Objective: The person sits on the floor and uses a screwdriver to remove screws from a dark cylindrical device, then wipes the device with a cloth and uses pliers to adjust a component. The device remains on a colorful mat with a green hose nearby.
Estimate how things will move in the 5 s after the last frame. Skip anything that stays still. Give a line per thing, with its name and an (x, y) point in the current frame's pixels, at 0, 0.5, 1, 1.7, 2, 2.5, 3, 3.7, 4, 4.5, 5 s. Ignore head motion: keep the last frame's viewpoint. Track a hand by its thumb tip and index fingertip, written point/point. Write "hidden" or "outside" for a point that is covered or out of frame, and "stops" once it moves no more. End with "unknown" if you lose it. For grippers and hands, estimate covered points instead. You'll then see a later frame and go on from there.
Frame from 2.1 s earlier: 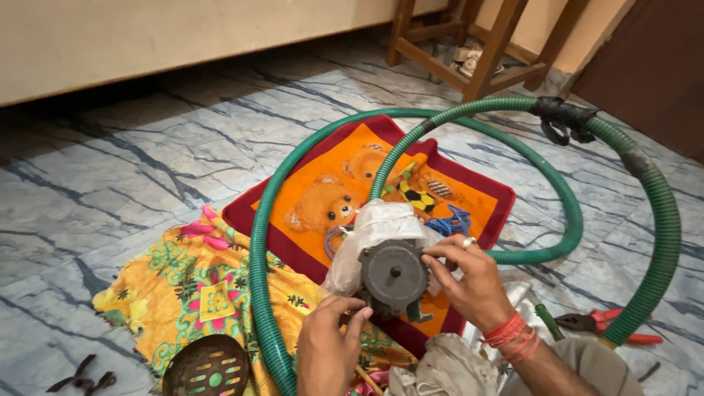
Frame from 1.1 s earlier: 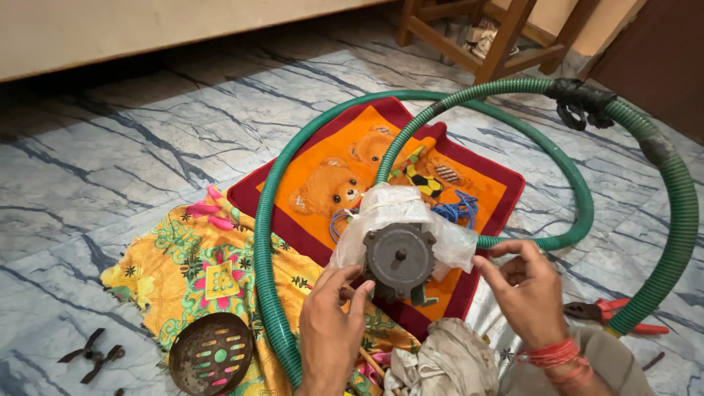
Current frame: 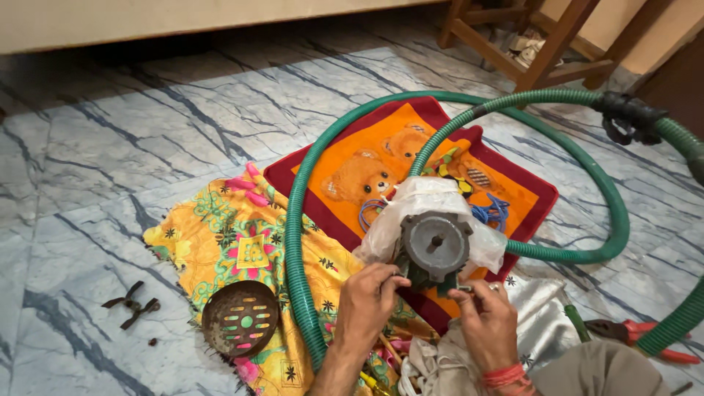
dark cylindrical pump motor with plastic wrap: (436, 242) (454, 210) (454, 206) (437, 237) (431, 246) (430, 245) (434, 249) (428, 247) (425, 242) (440, 252) (431, 246)
red-handled pliers: (631, 333) (631, 333) (631, 333) (631, 333) (631, 333) (631, 333) (631, 333) (631, 333) (631, 333) (624, 301) (572, 303)
left hand: (392, 275)/(397, 269) (433, 210)/(439, 208) (440, 205)/(443, 204) (405, 275)/(407, 269) (400, 282)/(398, 272) (408, 284)/(397, 258) (411, 281)/(404, 270) (417, 274)/(400, 251) (444, 289)/(436, 263) (441, 282)/(429, 266) (528, 372)/(490, 292)
right hand: (456, 292)/(459, 289) (487, 230)/(488, 243) (489, 225)/(488, 238) (465, 289)/(463, 285) (458, 299)/(460, 293) (488, 248)/(489, 242) (471, 241)/(480, 239) (473, 247)/(478, 239) (584, 298)/(578, 291) (618, 316)/(616, 300) (596, 292)/(593, 279)

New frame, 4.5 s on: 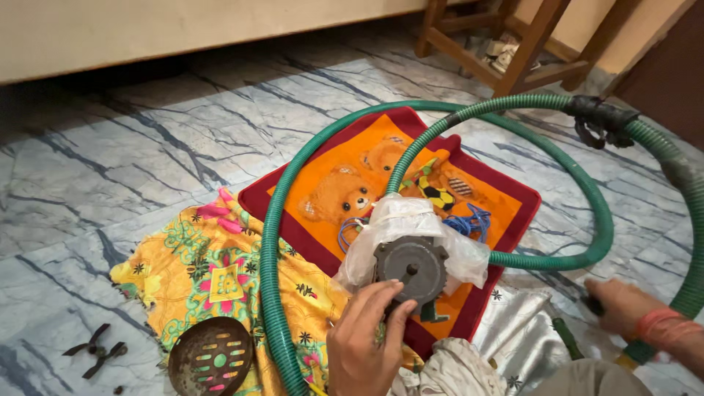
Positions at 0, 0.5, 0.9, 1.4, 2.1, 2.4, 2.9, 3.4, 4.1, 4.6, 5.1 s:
dark cylindrical pump motor with plastic wrap: (410, 267) (401, 262) (401, 262) (401, 262) (397, 257) (399, 261) (407, 274) (421, 274) (420, 283) (438, 287) (447, 288)
red-handled pliers: (596, 305) (522, 330) (394, 360) (434, 354) (458, 294) (431, 235) (417, 219) (399, 195) (446, 133) (417, 141) (402, 182)
left hand: (406, 303)/(394, 287) outside/(456, 311) (521, 391)/(494, 330) (500, 372)/(484, 331) (395, 296)/(325, 243) (415, 307)/(342, 236) (416, 313)/(350, 242) (426, 318)/(362, 238) (443, 320)/(377, 248) (455, 322)/(387, 252) (451, 307)/(389, 251)
right hand: (596, 315)/(594, 298) (568, 298)/(565, 283) (483, 342)/(473, 324) (542, 362)/(525, 356) (556, 319)/(543, 316) (549, 276)/(556, 275) (539, 270)/(550, 272) (516, 258)/(553, 253) (502, 246)/(543, 243) (493, 247)/(529, 242) (509, 265)/(536, 259)

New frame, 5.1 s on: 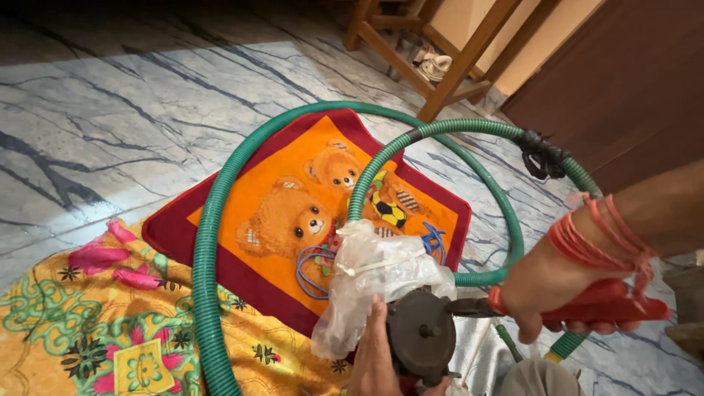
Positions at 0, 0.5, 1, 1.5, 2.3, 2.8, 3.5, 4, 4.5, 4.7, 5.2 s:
dark cylindrical pump motor with plastic wrap: (416, 323) (419, 318) (417, 323) (376, 315) stops
red-handled pliers: (512, 305) (504, 307) (555, 363) (559, 395) (546, 283) (525, 284) (536, 282) (529, 284) (519, 274) (514, 272) (517, 282)
left hand: (449, 368)/(372, 306) (443, 372)/(374, 302) (451, 386)/(372, 303) (512, 373)/(510, 353) (533, 259)/(536, 237) (527, 272)/(525, 257) (536, 277)/(533, 252) (562, 314)/(546, 234) (509, 289)/(519, 253) (512, 293)/(503, 254) (541, 328)/(526, 249)
right hand: (532, 333)/(561, 326) (552, 322)/(556, 322) (605, 389)/(593, 382) outside/(540, 373) (581, 243)/(565, 239) (550, 249)/(535, 244) (549, 261)/(538, 255) (545, 269)/(539, 255) (579, 290)/(545, 243) (610, 247)/(515, 245) (585, 235)/(499, 237)

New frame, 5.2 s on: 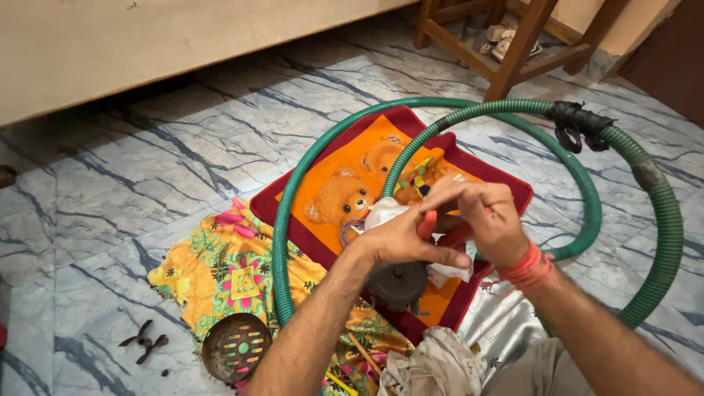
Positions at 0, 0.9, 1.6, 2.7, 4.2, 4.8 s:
dark cylindrical pump motor with plastic wrap: (397, 277) (394, 273) (396, 279) (396, 279) (363, 269) (369, 270)
red-handled pliers: (442, 232) (436, 231) (445, 213) (446, 204) (452, 231) (446, 246)
left hand: (461, 269)/(476, 211) (442, 197)/(488, 205) (473, 208)/(474, 213) (483, 187)/(462, 185) (451, 242)/(424, 199) (371, 296)/(344, 254)
right hand: (469, 189)/(434, 198) (434, 251)/(440, 247) (452, 297)/(472, 274) (452, 242)/(454, 200) (412, 172)/(446, 211) (435, 241)/(452, 259)

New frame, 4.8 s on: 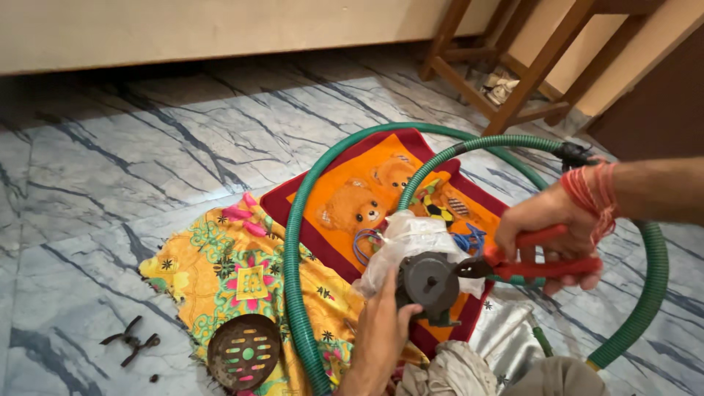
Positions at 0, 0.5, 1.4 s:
red-handled pliers: (512, 262) (500, 258) (532, 267)
left hand: (420, 307)/(394, 262) (402, 295)/(401, 275) (427, 310)/(392, 261)
right hand: (502, 256)/(514, 275) (482, 267)/(504, 268) (544, 280)/(576, 286)

